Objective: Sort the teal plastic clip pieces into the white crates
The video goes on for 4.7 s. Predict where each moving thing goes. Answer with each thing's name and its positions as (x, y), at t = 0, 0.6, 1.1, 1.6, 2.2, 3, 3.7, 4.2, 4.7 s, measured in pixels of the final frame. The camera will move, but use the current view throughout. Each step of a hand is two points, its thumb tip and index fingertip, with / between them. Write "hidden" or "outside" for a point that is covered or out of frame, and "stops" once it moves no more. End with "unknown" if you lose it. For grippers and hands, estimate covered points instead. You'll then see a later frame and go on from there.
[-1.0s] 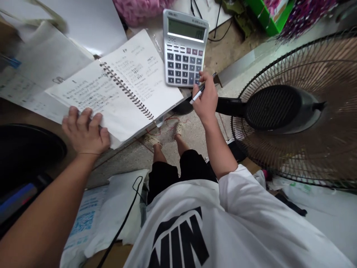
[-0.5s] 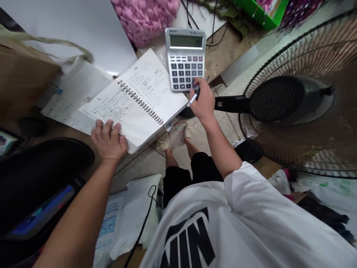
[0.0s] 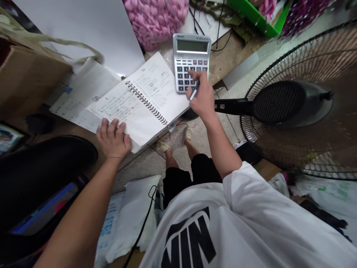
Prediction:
black and white pen: (194, 91) (192, 104) (196, 112) (153, 115) (154, 106) (152, 111) stops
left hand: (131, 135)/(125, 124) (130, 135)/(124, 123) (134, 136)/(127, 123) (138, 133)/(133, 125) (142, 132)/(142, 122) (145, 130)/(143, 122) (144, 129)/(142, 119) stops
right hand: (188, 90)/(186, 79) (189, 101)/(187, 86) (184, 103)/(184, 98) (128, 115)/(130, 113) (130, 111)/(139, 112) (130, 117)/(137, 117) stops

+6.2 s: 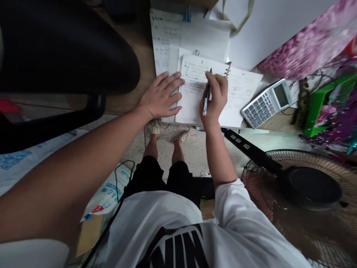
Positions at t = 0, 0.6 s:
black and white pen: (208, 92) (199, 83)
right hand: (206, 83)/(200, 73) (184, 113)/(183, 108)

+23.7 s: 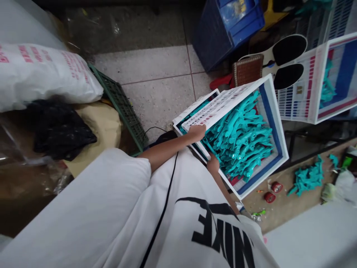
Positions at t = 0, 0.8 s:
left hand: (201, 134)/(201, 130) (188, 130)/(187, 126)
right hand: (209, 162)/(207, 153) (198, 158)/(196, 149)

